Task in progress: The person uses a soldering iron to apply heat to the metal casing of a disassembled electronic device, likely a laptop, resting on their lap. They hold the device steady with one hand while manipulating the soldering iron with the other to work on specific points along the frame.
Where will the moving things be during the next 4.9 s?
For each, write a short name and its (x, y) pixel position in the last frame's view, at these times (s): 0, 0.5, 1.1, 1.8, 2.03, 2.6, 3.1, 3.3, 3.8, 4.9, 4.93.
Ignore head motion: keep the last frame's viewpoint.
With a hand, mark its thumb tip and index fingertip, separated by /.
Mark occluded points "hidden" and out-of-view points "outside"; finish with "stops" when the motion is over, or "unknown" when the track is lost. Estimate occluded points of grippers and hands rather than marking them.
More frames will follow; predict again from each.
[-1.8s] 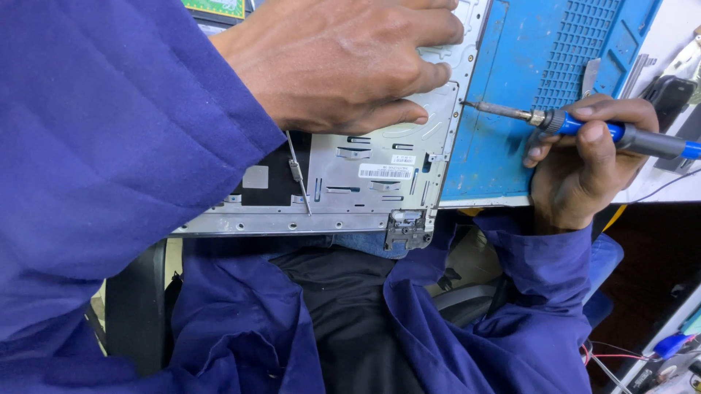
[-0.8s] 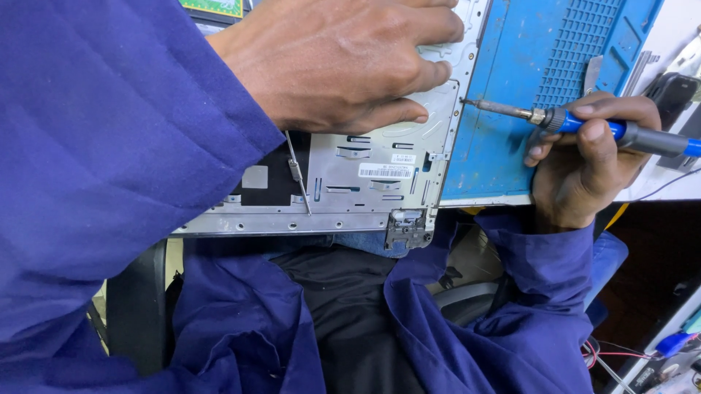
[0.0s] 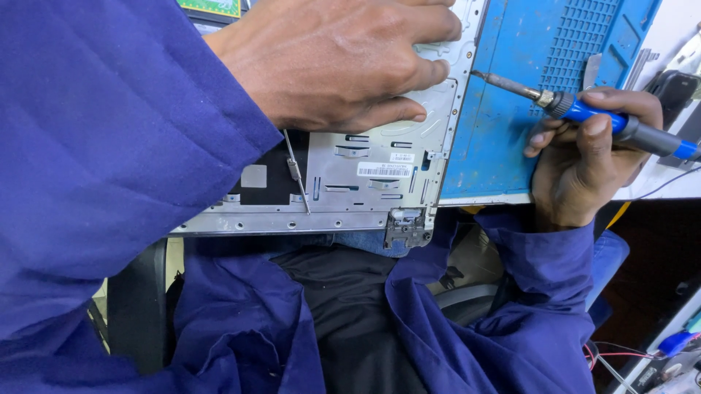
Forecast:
blue soldering iron: (592, 115) (595, 109) (586, 109) (582, 113) (583, 117) (583, 118) (581, 121) (580, 123) (581, 126) stops
right hand: (596, 119)/(596, 103) (595, 104)/(601, 108) (589, 96)/(588, 98) (581, 105)/(590, 104) (578, 108)/(590, 106) (578, 114)/(588, 109) (576, 118)/(587, 113) (574, 119)/(585, 114) (572, 122)/(585, 119) stops

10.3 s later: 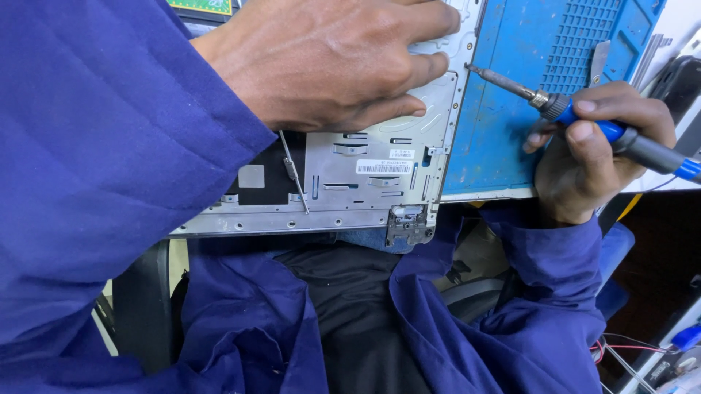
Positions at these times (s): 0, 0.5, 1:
blue soldering iron: (584, 119) (585, 118) (637, 129)
left hand: (415, 110)/(403, 57) (414, 111)/(403, 57) (424, 116)/(467, 57)
right hand: (578, 118)/(587, 110) (577, 117)/(586, 107) (633, 109)/(626, 117)

